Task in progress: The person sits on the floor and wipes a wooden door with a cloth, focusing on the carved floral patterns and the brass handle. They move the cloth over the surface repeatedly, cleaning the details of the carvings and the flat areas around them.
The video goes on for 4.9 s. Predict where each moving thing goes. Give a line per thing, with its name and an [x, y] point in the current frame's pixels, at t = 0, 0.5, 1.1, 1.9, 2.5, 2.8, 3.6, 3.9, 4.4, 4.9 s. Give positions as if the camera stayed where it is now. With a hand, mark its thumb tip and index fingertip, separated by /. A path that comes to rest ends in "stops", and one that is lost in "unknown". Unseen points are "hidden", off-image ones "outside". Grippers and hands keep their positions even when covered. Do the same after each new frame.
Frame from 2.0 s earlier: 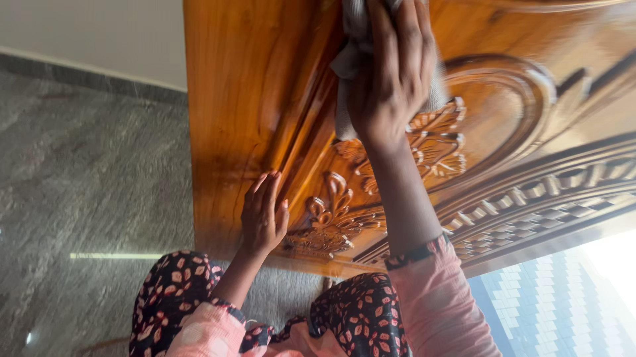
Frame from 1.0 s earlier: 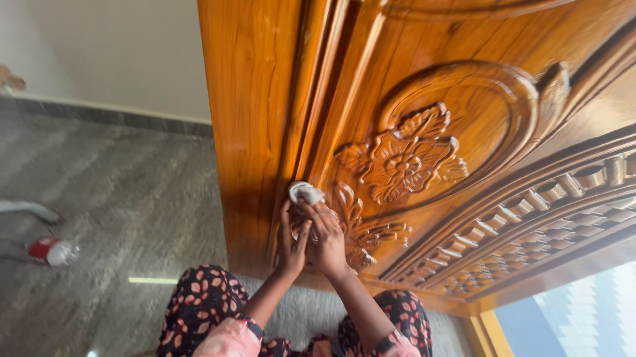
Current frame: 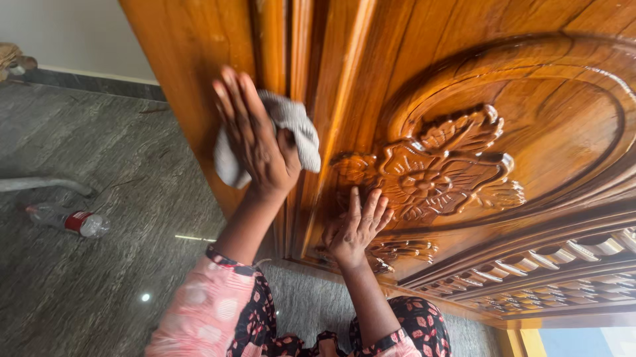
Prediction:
light grey cloth: [273, 137] [268, 207] [204, 78] [244, 135] [361, 142] [349, 147] [339, 215] [339, 225] [405, 222] [349, 208]
left hand: [282, 126]/[239, 77] [282, 199]/[266, 171] [287, 68]/[313, 58] [235, 108]/[234, 65] [388, 94]/[425, 62] [374, 116]/[414, 79] [335, 229]/[337, 197] [347, 245]/[349, 211] [331, 224]/[328, 199] [342, 228]/[338, 210]
right hand: [342, 217]/[358, 190] [343, 218]/[357, 191] [354, 226]/[360, 199] [347, 225]/[365, 202] [345, 227]/[355, 202] [345, 225]/[357, 201] [331, 224]/[344, 204] [338, 231]/[348, 204] [418, 213]/[434, 215] [345, 217]/[358, 208]

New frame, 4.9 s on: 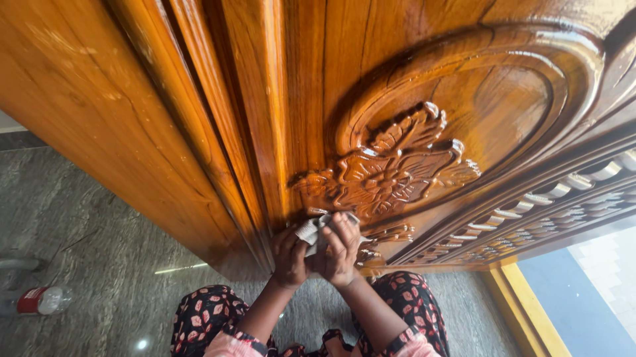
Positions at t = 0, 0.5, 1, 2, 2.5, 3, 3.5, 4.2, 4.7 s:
light grey cloth: [320, 229] [313, 226] [392, 222] [428, 219] [386, 233] [439, 215] [368, 254] [474, 228] [421, 244]
left hand: [319, 251]/[309, 234] [317, 242]/[301, 225] [321, 243]/[313, 225] [325, 240]/[310, 225] [335, 249]/[321, 226] [365, 259]/[365, 234] [368, 259]/[368, 237] [376, 261]/[374, 234] [372, 256]/[372, 232]
right hand: [318, 240]/[329, 229] [308, 245]/[308, 231] [400, 221]/[414, 222] [420, 224]/[434, 221] [362, 246]/[374, 234] [422, 228]/[428, 225] [346, 273]/[350, 253] [451, 220]/[480, 219] [416, 243]/[435, 237]

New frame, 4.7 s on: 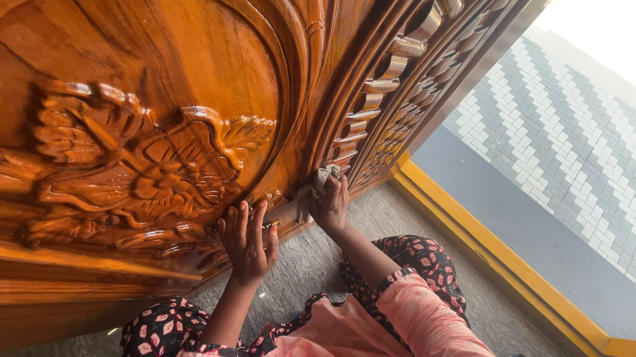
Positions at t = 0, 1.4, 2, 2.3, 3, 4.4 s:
light grey cloth: [318, 186] [307, 192] [343, 160] [286, 201] [281, 203] [283, 211]
left hand: [274, 227]/[262, 204] [264, 226]/[264, 206] [271, 230]/[261, 211] [266, 238]/[255, 219] [264, 234]/[257, 212] [267, 236]/[263, 214]
right hand: [315, 188]/[325, 174] [319, 187]/[321, 178] [323, 171]/[355, 151] [264, 228]/[257, 210] [265, 220]/[266, 209] [273, 220]/[271, 211]

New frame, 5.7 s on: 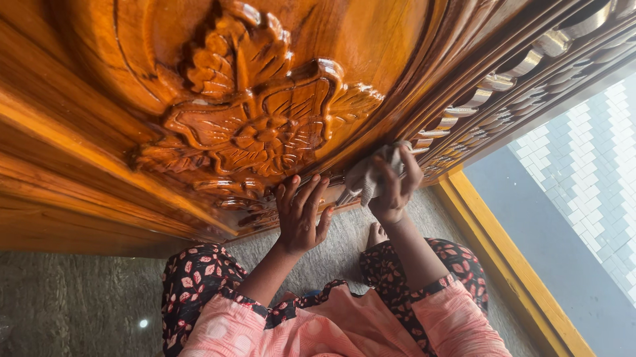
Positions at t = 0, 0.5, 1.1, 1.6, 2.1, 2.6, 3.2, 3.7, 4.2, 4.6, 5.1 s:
light grey cloth: [372, 177] [300, 189] [355, 174] [318, 199] [352, 179] [331, 187] [385, 172] [383, 163] [351, 189] [312, 206] [314, 197]
left hand: [331, 209]/[324, 182] [308, 221]/[284, 194] [317, 209]/[304, 182] [321, 207]/[306, 179] [323, 208]/[317, 181] [327, 204]/[315, 176] [328, 201]/[316, 173] [330, 200]/[326, 177] [323, 204]/[315, 180] [302, 206]/[306, 203] [328, 212]/[313, 190]
right hand: [362, 163]/[379, 157] [294, 198]/[293, 189] [325, 180]/[346, 170] [308, 215]/[304, 206] [357, 176]/[365, 169] [331, 197]/[333, 184] [390, 173]/[396, 165] [383, 172]/[388, 157] [353, 188]/[362, 177] [311, 214]/[317, 210] [325, 209]/[324, 194]

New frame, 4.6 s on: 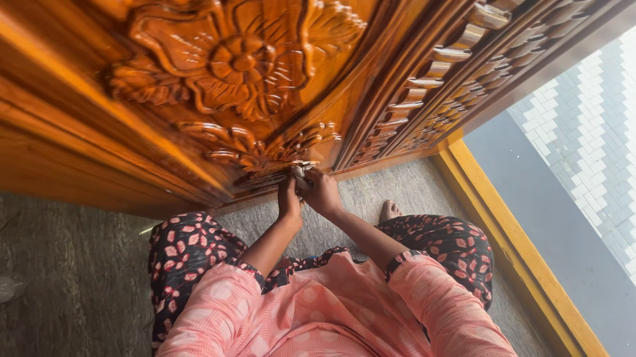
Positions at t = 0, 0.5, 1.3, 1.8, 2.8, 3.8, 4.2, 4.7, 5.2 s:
light grey cloth: [301, 176] [298, 159] [294, 177] [290, 178] [292, 169] [269, 160] [277, 171] [259, 170] [248, 171]
left hand: [291, 175]/[296, 174] [313, 174]/[297, 151] [284, 179]/[279, 169] [287, 178]/[283, 168] [294, 196]/[270, 174] [273, 190]/[257, 166] [290, 199]/[270, 172] [278, 190]/[265, 168] [271, 177]/[255, 157]
right hand: [299, 184]/[306, 179] [310, 174]/[309, 157] [310, 179]/[308, 149] [303, 188]/[295, 175] [290, 191]/[282, 170] [274, 187]/[264, 163] [291, 198]/[277, 174] [278, 186]/[270, 165] [276, 193]/[264, 173]

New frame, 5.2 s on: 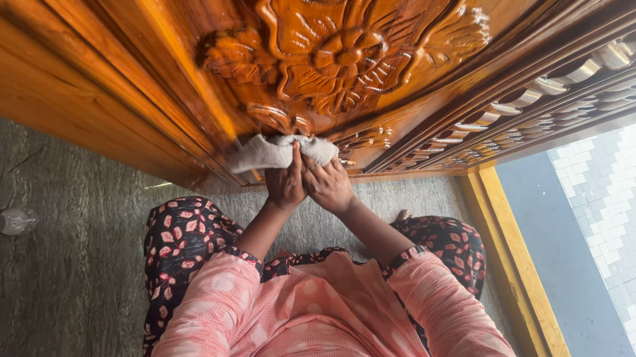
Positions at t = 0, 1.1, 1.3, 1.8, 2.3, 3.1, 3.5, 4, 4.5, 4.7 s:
light grey cloth: [284, 153] [327, 153] [313, 153] [281, 173] [285, 176] [334, 160] [321, 160] [276, 165] [302, 161] [321, 161]
left hand: [305, 164]/[295, 140] [311, 155]/[311, 147] [305, 161]/[314, 153] [284, 183]/[291, 175] [278, 184]/[279, 177] [330, 176]/[341, 157] [310, 183]/[317, 160] [272, 194]/[261, 170] [309, 192]/[298, 165] [332, 192]/[330, 163]
right hand: [307, 181]/[300, 159] [322, 173]/[319, 157] [317, 174]/[310, 156] [302, 203]/[291, 186] [305, 204]/[288, 183] [344, 161]/[346, 153] [317, 165]/[324, 157] [275, 178]/[269, 164] [307, 177]/[305, 162] [333, 166]/[337, 153]

